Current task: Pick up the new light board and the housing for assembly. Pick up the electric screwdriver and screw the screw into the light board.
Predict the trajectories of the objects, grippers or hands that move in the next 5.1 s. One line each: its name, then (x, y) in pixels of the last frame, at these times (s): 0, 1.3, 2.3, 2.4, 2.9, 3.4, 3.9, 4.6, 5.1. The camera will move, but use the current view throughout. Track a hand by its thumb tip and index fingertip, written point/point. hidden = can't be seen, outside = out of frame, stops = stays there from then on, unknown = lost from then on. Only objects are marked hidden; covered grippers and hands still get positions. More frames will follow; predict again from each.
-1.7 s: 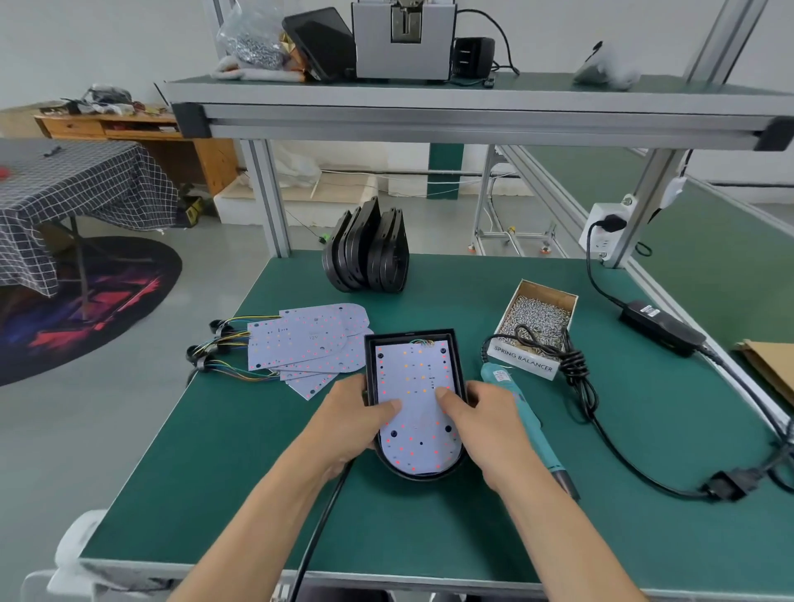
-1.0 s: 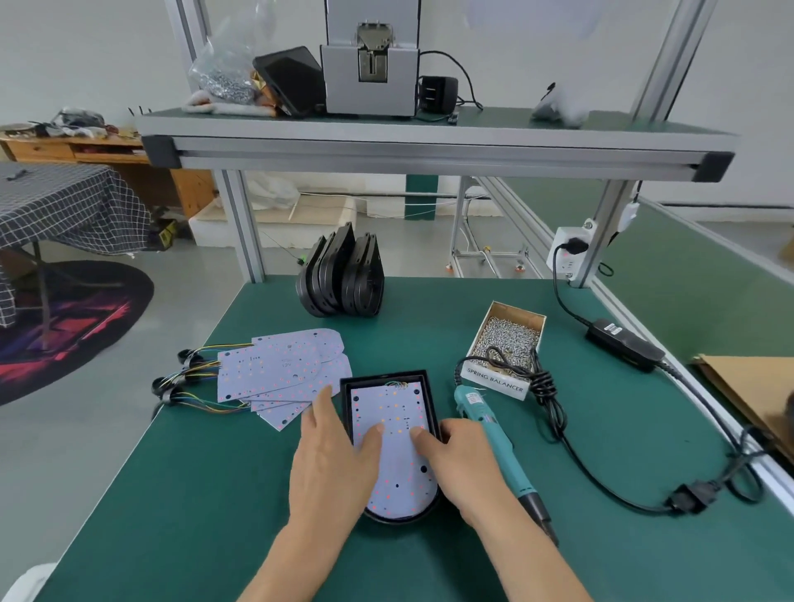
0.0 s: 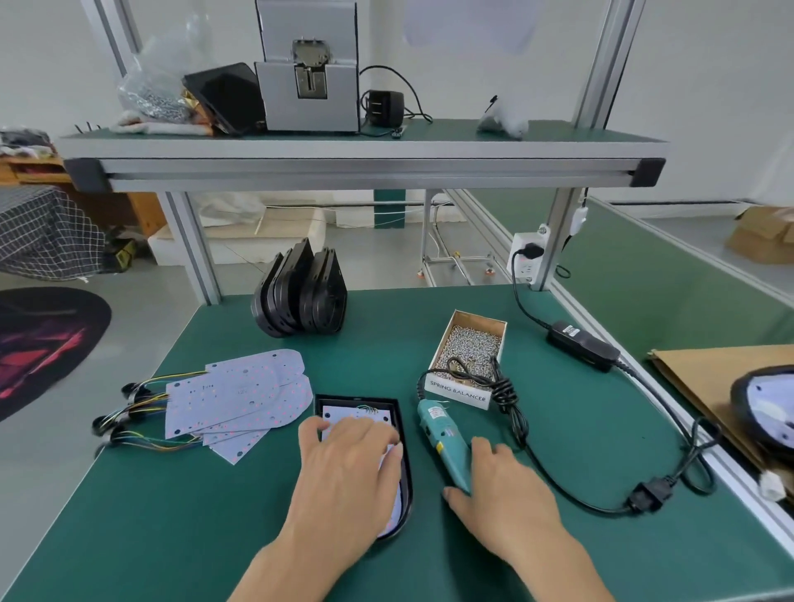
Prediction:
teal electric screwdriver: (466, 475) (555, 438) (547, 436) (544, 428) (538, 392) (507, 394) (511, 387) (516, 384) (513, 400)
small silver screw: hidden hidden hidden hidden (350, 426) (371, 473) (369, 455) (374, 463) (391, 459)
left hand: (388, 446)/(392, 458) (454, 367)/(465, 368) (440, 342)/(446, 360) (422, 369)/(428, 382) (355, 419)/(363, 440) (360, 447)/(377, 445) (361, 459)/(376, 449) (366, 462)/(384, 458) (383, 459)/(393, 462)
right hand: (440, 479)/(471, 454) (562, 416)/(534, 404) (557, 416)/(526, 402) (558, 407)/(522, 392) (519, 360)/(526, 352) (491, 355)/(487, 350) (498, 346)/(494, 342) (487, 345)/(488, 349) (492, 354)/(496, 365)

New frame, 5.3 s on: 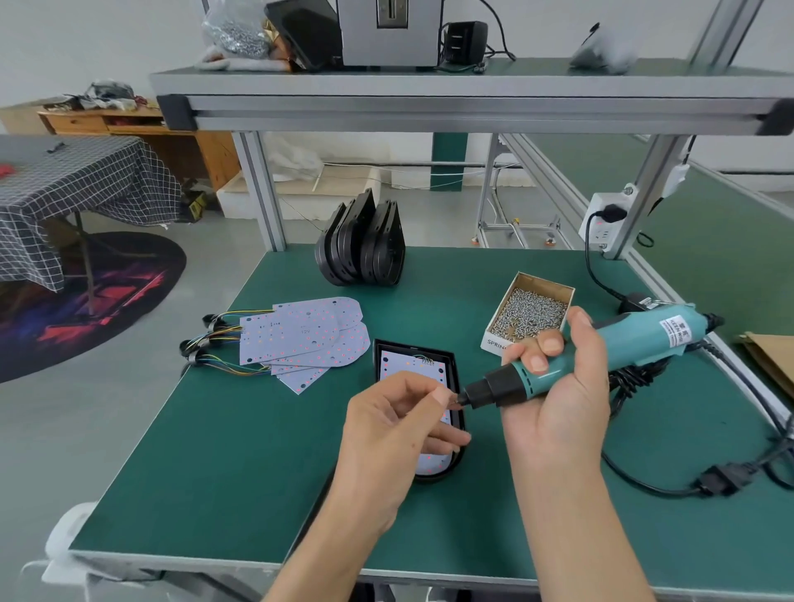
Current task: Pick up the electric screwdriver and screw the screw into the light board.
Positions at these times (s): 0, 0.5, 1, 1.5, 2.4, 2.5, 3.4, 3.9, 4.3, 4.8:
teal electric screwdriver: (588, 359) (590, 359) (590, 360) (588, 362) (590, 355) (590, 349) (551, 318) (543, 319) stops
small silver screw: (452, 400) (448, 398) (445, 397) (441, 403) (440, 391) (443, 382) (444, 376) stops
left hand: (441, 392)/(452, 402) (414, 387)/(421, 397) (438, 395)/(445, 411) (429, 406)/(439, 409) (432, 407)/(436, 415) (409, 412)/(421, 422) (407, 397)/(376, 413) stops
right hand: (568, 311)/(570, 324) (575, 312)/(581, 328) (572, 312)/(578, 329) (607, 330)/(573, 314) (591, 315)/(581, 312) (584, 309)/(578, 306) (522, 294)/(524, 291) (514, 296)/(514, 294) (513, 298)/(513, 295) (506, 293)/(508, 300)

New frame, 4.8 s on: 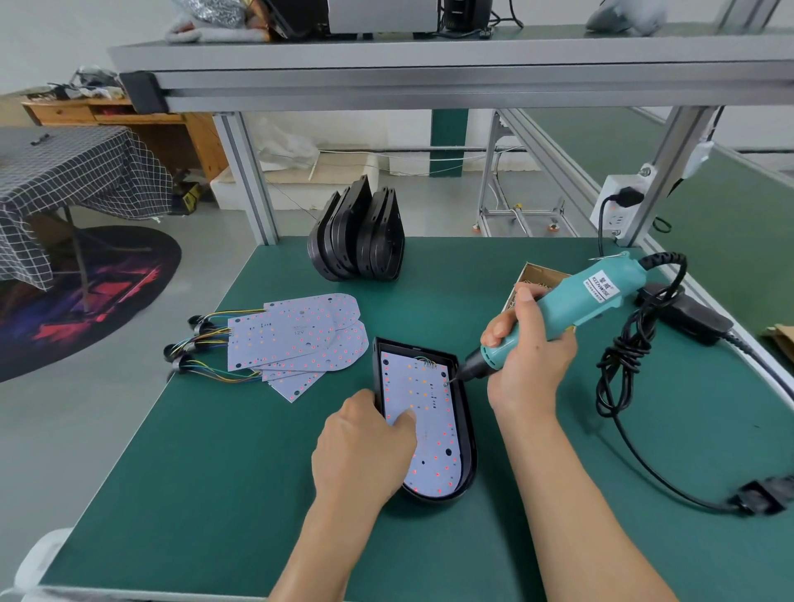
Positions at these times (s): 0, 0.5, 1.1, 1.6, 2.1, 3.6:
teal electric screwdriver: (553, 317) (548, 316) (550, 319) (545, 314) (543, 314) (604, 330)
left hand: (403, 405)/(381, 423) (402, 406)/(380, 423) (401, 408)/(379, 425) (401, 408)/(380, 425) (402, 408)/(380, 426) (374, 375)/(386, 357)
right hand: (518, 290)/(520, 298) (513, 293)/(519, 299) (512, 297)/(517, 302) (508, 292)/(513, 297) (505, 293)/(508, 298) (597, 280)/(588, 294)

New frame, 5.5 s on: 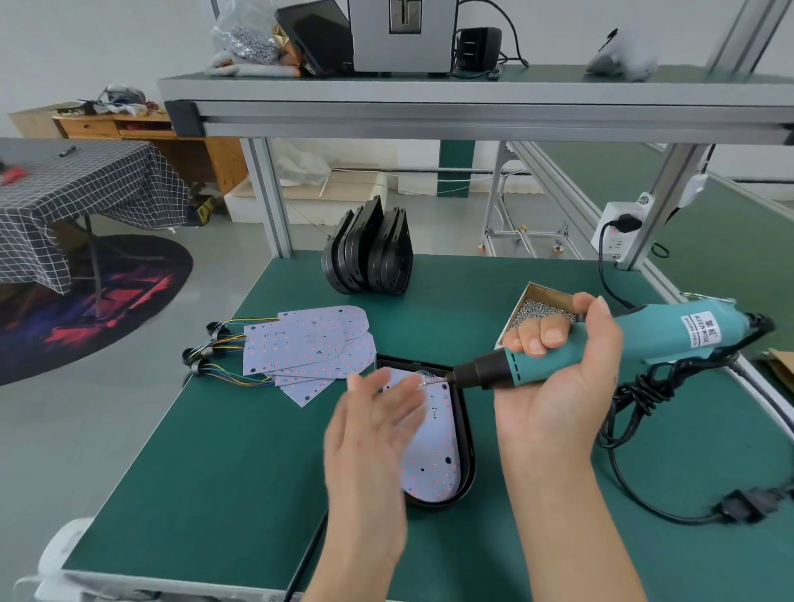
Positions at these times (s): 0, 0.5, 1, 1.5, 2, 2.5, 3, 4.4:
teal electric screwdriver: (598, 346) (538, 324) (506, 323) (505, 323) (503, 317) (498, 310) (496, 314) (527, 305)
small silver screw: (424, 385) (409, 376) (392, 382) (393, 382) (393, 380) (392, 381) (392, 382) hidden
left hand: (362, 378)/(390, 377) (395, 412)/(380, 433) (389, 418)/(377, 434) (390, 415)/(379, 432) (391, 414)/(381, 432) (389, 414)/(379, 433) (390, 419)/(378, 438) (391, 424)/(375, 447)
right hand: (570, 296)/(565, 305) (508, 295)/(510, 302) (474, 297)/(476, 305) (473, 298)/(474, 307) (465, 293)/(465, 304) (458, 289)/(460, 301) (457, 292)/(457, 303) (486, 277)/(483, 281)

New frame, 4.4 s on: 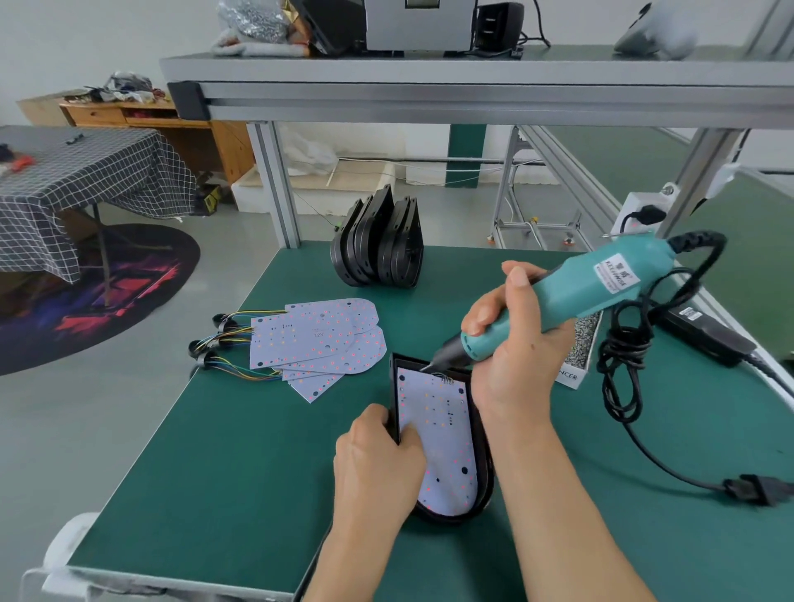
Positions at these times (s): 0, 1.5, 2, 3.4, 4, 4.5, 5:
teal electric screwdriver: (552, 302) (693, 435) (689, 434) hidden hidden (629, 423) (588, 422)
small silver screw: hidden hidden hidden (481, 396) (480, 411) (459, 467) (441, 489)
left hand: (402, 423)/(386, 447) (536, 334)/(552, 336) (549, 326)/(550, 328) (468, 385)/(483, 410) (465, 406)/(476, 407) (402, 444)/(384, 459) (412, 463)/(397, 475)
right hand: (507, 271)/(505, 276) (669, 391)/(665, 395) (668, 393)/(660, 393) unknown

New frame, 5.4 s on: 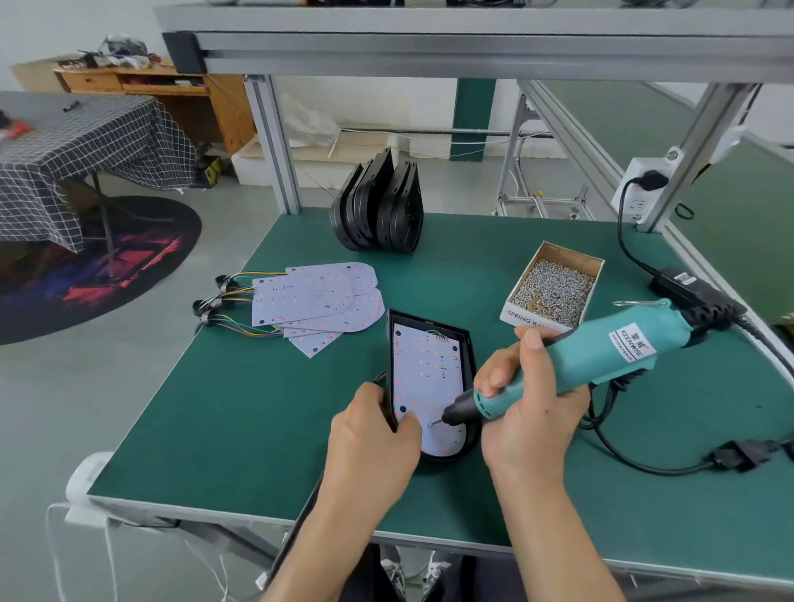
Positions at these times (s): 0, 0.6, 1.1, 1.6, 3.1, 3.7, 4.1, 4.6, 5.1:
black housing with white light board: (431, 385) (433, 384) (431, 385) (431, 385) (427, 389) (426, 389) (424, 386) (387, 257) (307, 79)
teal electric screwdriver: (568, 362) (568, 358) (568, 367) (567, 366) (578, 347) (548, 391) (549, 402) (576, 427) (576, 427)
left hand: (405, 408)/(392, 415) (411, 409)/(396, 414) (408, 411)/(395, 416) (408, 413)/(395, 416) (411, 404)/(393, 426) (399, 389)/(371, 416) (388, 383)/(374, 405) (344, 265)/(364, 261) (257, 114)/(291, 100)
right hand: (523, 333)/(519, 340) (503, 330)/(500, 338) (518, 336)/(514, 346) (513, 336)/(513, 351) (562, 305)/(559, 326) (523, 388)/(543, 362) (524, 392)/(543, 363) (402, 436)/(390, 411) (439, 451)/(443, 484)

